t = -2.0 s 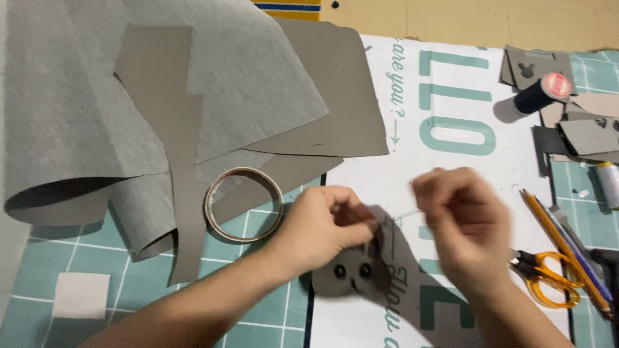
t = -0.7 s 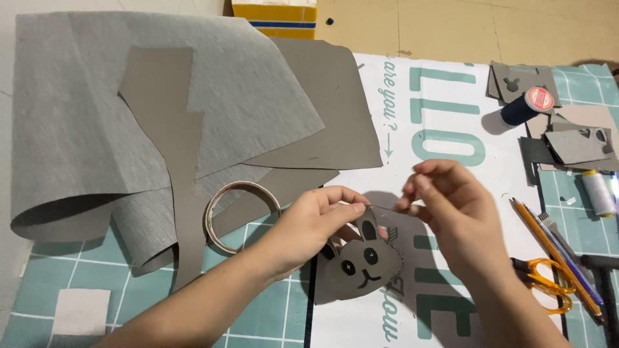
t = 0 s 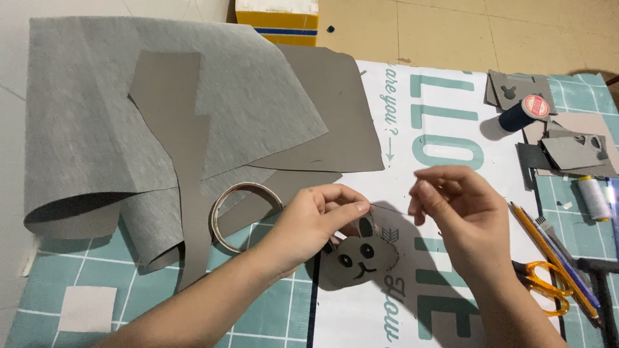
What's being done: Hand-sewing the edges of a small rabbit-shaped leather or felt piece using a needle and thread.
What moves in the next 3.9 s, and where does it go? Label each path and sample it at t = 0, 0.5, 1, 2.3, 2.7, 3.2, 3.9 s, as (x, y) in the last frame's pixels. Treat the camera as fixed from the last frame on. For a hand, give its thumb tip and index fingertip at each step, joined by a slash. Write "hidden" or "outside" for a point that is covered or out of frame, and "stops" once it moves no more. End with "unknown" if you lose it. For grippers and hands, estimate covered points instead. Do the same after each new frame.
gray rabbit-shaped leather piece: (356, 256) (359, 244) (390, 215) (366, 235) (383, 213) (383, 215) (384, 218)
sewing needle with dark thread: (411, 205) (401, 199) (405, 223) (400, 222) (410, 242) (404, 246) (404, 246)
left hand: (367, 205)/(370, 213) (369, 209)/(371, 206) (368, 220)/(382, 220) (381, 226)/(382, 220) (362, 234)/(381, 241) (372, 244)/(379, 247) (370, 236)/(387, 239)
right hand: (420, 189)/(417, 179) (419, 206)/(406, 199) (428, 204)/(414, 220) (414, 215)/(413, 222) (433, 213)/(423, 234) (429, 217)/(413, 241) (428, 221)/(414, 241)

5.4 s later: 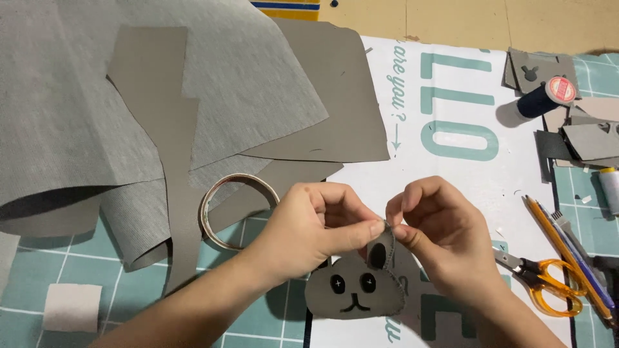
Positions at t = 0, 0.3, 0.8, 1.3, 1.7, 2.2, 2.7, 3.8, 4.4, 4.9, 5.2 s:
gray rabbit-shaped leather piece: (355, 283) (355, 282) (353, 267) (352, 279) (350, 273) (363, 299) (362, 300) (394, 216) (392, 211) (393, 217) (386, 249)
sewing needle with dark thread: (391, 225) (389, 223) (385, 208) (388, 220) (375, 216) (428, 198) (427, 229) (421, 239) (416, 246) (413, 249) (407, 246)
left hand: (381, 230)/(371, 231) (380, 227)/(373, 228) (373, 212)/(363, 219) (375, 233)/(364, 234) (367, 225)/(359, 225) (397, 260)/(390, 253) (395, 266)/(400, 253) (381, 231)/(396, 220) (375, 243)/(395, 245) (375, 243)/(397, 242) (391, 251)/(396, 246)
right hand: (392, 226)/(406, 212) (392, 228)/(399, 224) (399, 208)/(395, 201) (399, 214)/(397, 219) (390, 215)/(384, 220) (447, 184)/(442, 184) (456, 179)/(466, 181) (443, 219)/(437, 232) (440, 221)/(423, 240) (431, 225)/(424, 244) (432, 229)/(417, 243)

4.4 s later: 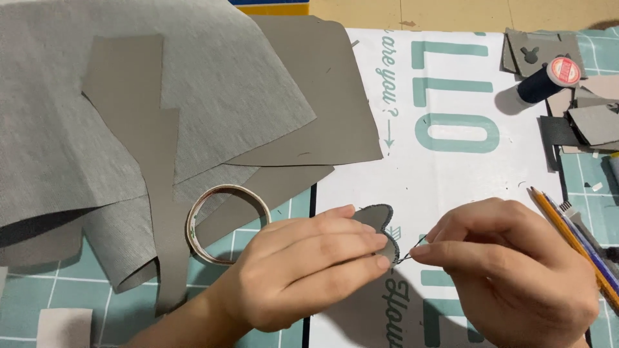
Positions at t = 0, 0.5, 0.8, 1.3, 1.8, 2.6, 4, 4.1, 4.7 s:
gray rabbit-shaped leather piece: (375, 224) (376, 231) (373, 263) (353, 293) (343, 271) (348, 285) (349, 303) (352, 309) (362, 285)
sewing needle with dark thread: (406, 257) (404, 260) (399, 254) (392, 245) (374, 209) (380, 218) (423, 214) (429, 218) (445, 181)
left hand: (356, 263)/(381, 261) (357, 263)/(383, 257) (379, 265)/(384, 260) (382, 253)/(379, 250) (361, 210)/(361, 211) (368, 224)/(363, 227) (385, 253)/(374, 252) (388, 259)/(380, 255) (385, 251)/(391, 242)
right hand: (431, 230)/(414, 250) (422, 233)/(416, 255) (426, 234)/(409, 251) (395, 243)/(399, 247) (384, 220)/(372, 210) (383, 225)/(376, 221) (448, 186)/(443, 197) (461, 184)/(458, 196) (463, 174)/(457, 162)

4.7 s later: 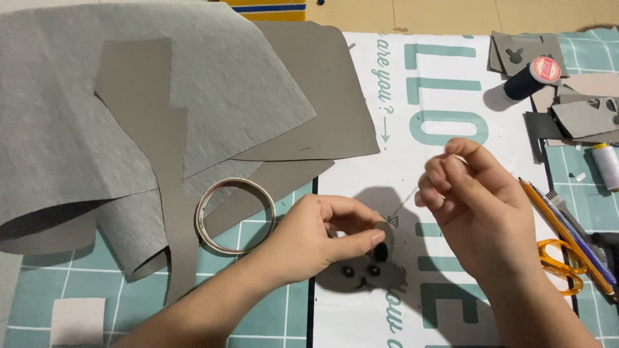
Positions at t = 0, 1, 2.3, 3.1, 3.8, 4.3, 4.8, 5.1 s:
gray rabbit-shaped leather piece: (360, 270) (349, 239) (352, 268) (350, 278) (341, 264) (378, 216) (371, 215) (370, 217)
sewing needle with dark thread: (435, 172) (362, 187) (422, 135) (423, 150) (426, 167) (409, 237) (407, 258) (406, 261)
left hand: (381, 237)/(387, 230) (341, 185)/(353, 189) (376, 229)/(377, 213) (369, 251)/(375, 233) (368, 226)/(369, 210) (356, 243)/(381, 236) (374, 248)/(370, 254) (377, 255)/(373, 254)
right hand: (451, 164)/(446, 155) (376, 206)/(373, 200) (425, 153)/(415, 152) (423, 160)/(411, 156) (443, 178)/(428, 165) (429, 235)/(424, 228) (419, 244)/(421, 250) (414, 244)/(418, 250)

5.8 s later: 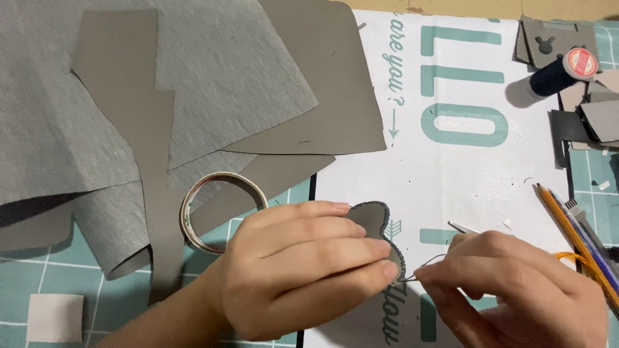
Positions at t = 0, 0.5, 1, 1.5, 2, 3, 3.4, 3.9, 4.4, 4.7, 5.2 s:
gray rabbit-shaped leather piece: (374, 234) (373, 231) (374, 231) (374, 228) (375, 230) (338, 308) (336, 312) (327, 297) (337, 287) (336, 279) (342, 288)
sewing needle with dark thread: (410, 278) (408, 269) (413, 263) (412, 279) (411, 281) (400, 254) (394, 251) (385, 227) (380, 223) (375, 218) (385, 222)
left hand: (368, 278)/(380, 271) (358, 247)/(396, 239) (357, 272)/(382, 257) (364, 275)/(376, 276) (369, 281)/(376, 278) (381, 265)/(381, 268) (382, 258)/(381, 262) (367, 232)/(362, 239) (371, 228)/(360, 240) (369, 220)/(355, 231) (378, 235)/(354, 239)
right hand: (417, 266)/(424, 268) (423, 250)/(429, 262) (433, 264)/(438, 260) (437, 270)/(427, 260) (436, 272)/(424, 260) (410, 253)/(408, 254) (397, 249)/(401, 254) (388, 228)/(385, 224) (384, 222)/(382, 230) (388, 224)/(381, 211) (392, 220)/(390, 216)

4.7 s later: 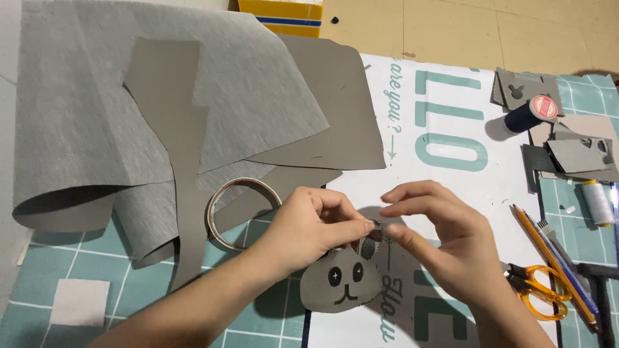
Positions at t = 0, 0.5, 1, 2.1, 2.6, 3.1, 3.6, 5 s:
gray rabbit-shaped leather piece: (343, 276) (349, 283) (347, 306) (378, 225) (379, 217) (380, 218) (340, 249) (331, 294)
sewing needle with dark thread: (378, 223) (386, 228) (419, 213) (404, 230) (401, 246) (398, 244) (381, 241) (384, 245)
left hand: (373, 225)/(361, 234) (380, 238)/(360, 240) (387, 270)/(378, 272) (375, 230)/(378, 225) (365, 236)/(381, 237) (365, 232)/(382, 233) (362, 245)/(364, 251) (379, 245)/(375, 247)
right hand: (389, 228)/(384, 217) (393, 226)/(390, 223) (430, 207)/(437, 211) (420, 231)/(415, 227) (414, 247)/(403, 241) (412, 242)/(403, 242) (406, 240)/(388, 242) (387, 240)/(388, 248)

